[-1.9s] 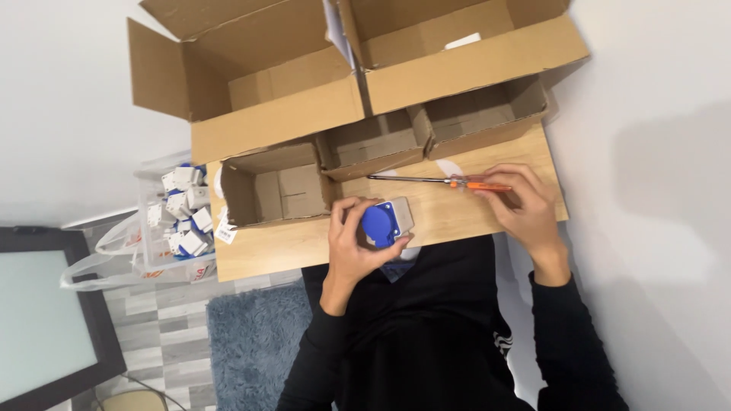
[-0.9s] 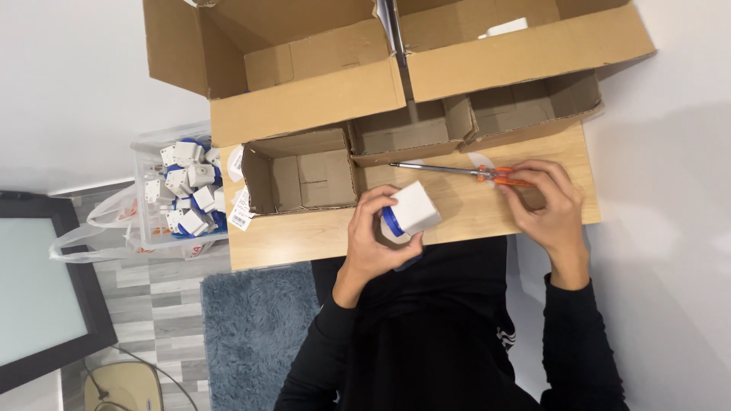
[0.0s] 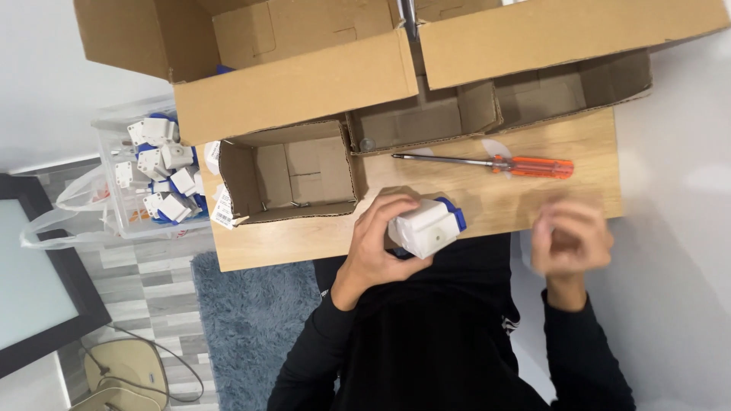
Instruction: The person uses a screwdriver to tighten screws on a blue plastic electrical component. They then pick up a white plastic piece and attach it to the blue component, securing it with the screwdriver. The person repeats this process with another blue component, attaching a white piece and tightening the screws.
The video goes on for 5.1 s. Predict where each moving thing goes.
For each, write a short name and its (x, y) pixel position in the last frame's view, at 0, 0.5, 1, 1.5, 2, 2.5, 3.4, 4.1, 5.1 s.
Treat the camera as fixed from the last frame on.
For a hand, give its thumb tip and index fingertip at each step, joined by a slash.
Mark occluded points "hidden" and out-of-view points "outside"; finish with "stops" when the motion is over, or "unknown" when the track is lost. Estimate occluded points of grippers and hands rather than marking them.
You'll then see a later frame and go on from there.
assembled blue and white socket: (427, 227) (424, 225) (442, 254) (445, 255) (447, 261) (442, 255) (443, 251) (437, 255) (434, 256)
left hand: (436, 251)/(415, 202) (429, 246)/(418, 208) (444, 283)/(424, 227) (454, 279)/(449, 244) (443, 309)/(435, 220) (442, 272)/(438, 247) (445, 297)/(427, 212) (438, 297)/(430, 226) (439, 280)/(433, 240)
right hand: (546, 214)/(546, 222) (435, 337)/(465, 319) (433, 341)/(446, 326) (475, 252)/(442, 219) (447, 293)/(466, 226) (448, 287)/(448, 222) (450, 279)/(455, 220) (452, 292)/(455, 221) (450, 273)/(437, 224)

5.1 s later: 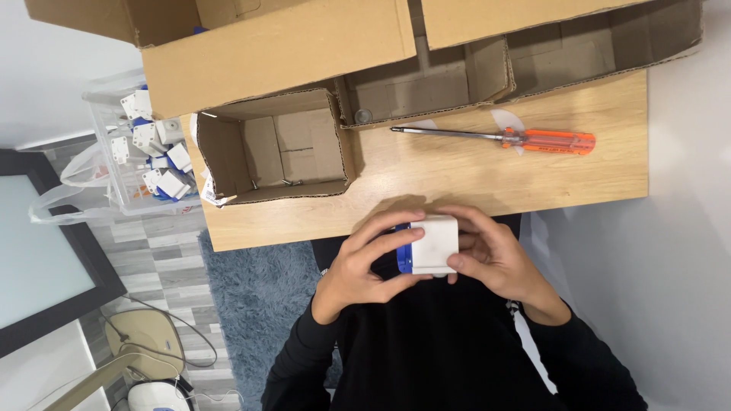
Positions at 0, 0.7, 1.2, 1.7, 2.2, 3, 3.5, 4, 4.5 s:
assembled blue and white socket: (429, 245) (426, 242) (417, 258) (308, 285) (163, 284) (111, 170) hidden hidden hidden
left hand: (434, 271)/(427, 229) (432, 277)/(430, 234) (411, 272)/(409, 249) (320, 306)/(296, 258) (144, 283)/(161, 256) (117, 211)/(135, 197) outside outside (351, 7)/outside
right hand: (447, 261)/(436, 208) (449, 272)/(445, 206) (456, 273)/(443, 199) (536, 188)/(530, 164) (511, 174)/(509, 171) (491, 174)/(489, 174) (485, 183)/(486, 188) (483, 197)/(485, 195) (481, 195)/(482, 194)

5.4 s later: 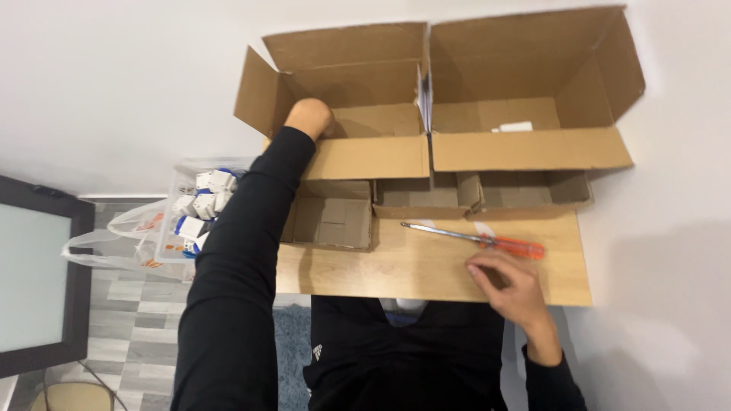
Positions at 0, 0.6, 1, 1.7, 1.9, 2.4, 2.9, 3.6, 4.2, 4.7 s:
blue socket cover with black insert: hidden (304, 141) (268, 323) (339, 328) (351, 319) (375, 306) (380, 296) (395, 284) (417, 273) (418, 275)
white socket housing: (515, 127) (515, 127) (517, 122) (521, 113) (536, 95) (490, 251) (448, 275) (421, 278) (425, 273) (416, 272)
left hand: (323, 120)/(323, 120) (307, 113)/(303, 142) (261, 312)/(294, 316) (326, 302)/(359, 322) (356, 320)/(366, 311) (381, 331)/(390, 291) (386, 321)/(382, 273) (404, 303)/(395, 264) (426, 290)/(420, 255) (429, 287)/(429, 254)
right hand: (468, 266)/(466, 262) (455, 109)/(461, 94) (459, 134)/(449, 128) (510, 131)/(519, 101) (530, 106)/(533, 78) (529, 247)/(487, 201) (454, 307)/(464, 243) (411, 299)/(416, 256) stops

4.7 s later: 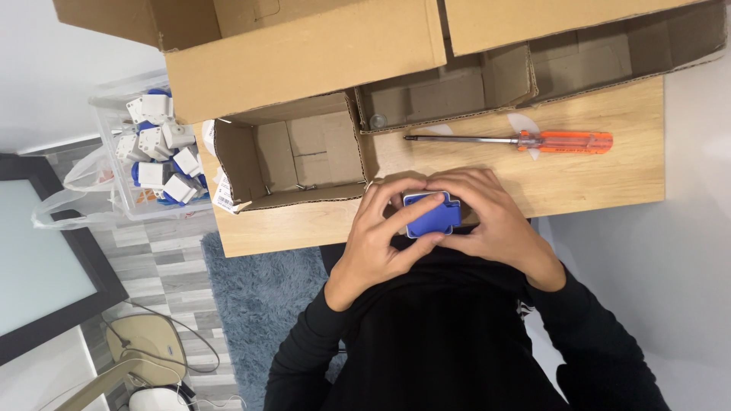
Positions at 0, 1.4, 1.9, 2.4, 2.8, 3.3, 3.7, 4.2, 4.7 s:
blue socket cover with black insert: (431, 215) (442, 218) (441, 219) (441, 221) (432, 219) (428, 229) (427, 235) stops
small white cable gland nut: (377, 121) (377, 121) (403, 126) (448, 134) (509, 202) (485, 214) (480, 222) (468, 223) (467, 224)
left hand: (449, 235)/(445, 192) (482, 233)/(448, 175) (481, 233)/(449, 174) (483, 232)/(458, 166) (442, 239)/(427, 201) (430, 243)/(415, 213) (431, 247)/(415, 217) (430, 242)/(418, 216) (430, 241)/(420, 219)
right hand: (425, 238)/(427, 186) (413, 129)/(404, 121) (400, 125)/(398, 126) (449, 147)/(442, 123) (508, 219)/(519, 206) (482, 231)/(504, 200) (475, 230)/(474, 215) (468, 233)/(464, 213) (469, 227)/(466, 222)

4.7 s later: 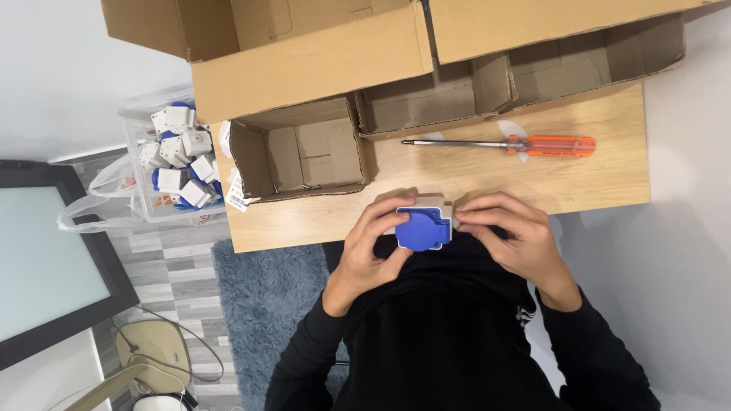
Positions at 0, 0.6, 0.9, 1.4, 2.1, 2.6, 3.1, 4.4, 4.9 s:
orange-handled screwdriver: (514, 145) (514, 145) (514, 145) (514, 145) (514, 145) (514, 145) (514, 145) hidden (381, 162)
blue socket cover with black insert: (423, 229) (430, 228) (426, 231) (433, 243) (434, 250) (434, 241) (444, 236) (434, 211) (434, 211)
white socket housing: (426, 209) (435, 205) (434, 211) (440, 217) (437, 219) (440, 211) (446, 206) (426, 209) (426, 209)
small white cable gland nut: (456, 219) (463, 216) (462, 221) (467, 229) (461, 223) (469, 218) hidden hidden hidden
left hand: (421, 235)/(411, 212) (428, 231)/(420, 213) (425, 237)/(415, 215) (430, 243)/(423, 230) (423, 244)/(426, 242) (426, 240)/(423, 232) (432, 232)/(436, 232) (451, 325)/(468, 307) (438, 326)/(470, 323)
right hand: (458, 223)/(455, 217) (463, 219)/(460, 206) (458, 231)/(460, 208) (469, 256)/(470, 227) (471, 223)/(463, 234) (472, 236)/(467, 219) (489, 190)/(484, 205) unknown

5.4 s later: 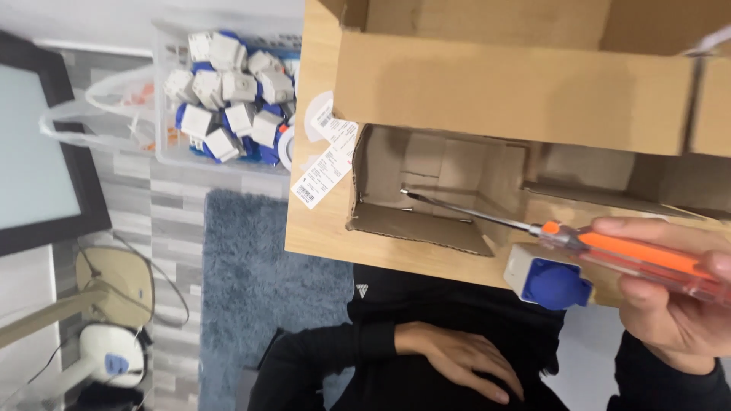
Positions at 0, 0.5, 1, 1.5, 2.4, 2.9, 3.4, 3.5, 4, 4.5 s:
orange-handled screwdriver: (554, 235) outside outside (716, 342) (710, 328) (730, 336) outside outside (728, 405) (684, 377)
blue socket cover with black insert: (556, 284) (556, 284) (556, 284) (556, 284) (556, 284) (556, 284) (553, 290) (549, 287) (546, 292) (544, 295)
small metal screw: (405, 192) (487, 200) (493, 245) (485, 256) (481, 258) (513, 276) (550, 296) (557, 300) (559, 301) (544, 292)
left hand: (500, 399)/(521, 399) outside/(545, 400) (503, 310)/(505, 289) (527, 304)/(533, 297) (521, 306)/(524, 302) (554, 330)/(561, 325) (555, 325)/(591, 302) (541, 317)/(588, 301) (535, 317)/(584, 304) (534, 319)/(581, 303)
right hand: (638, 283)/(719, 263) outside outside outside outside outside outside outside outside (710, 373)/(677, 388)

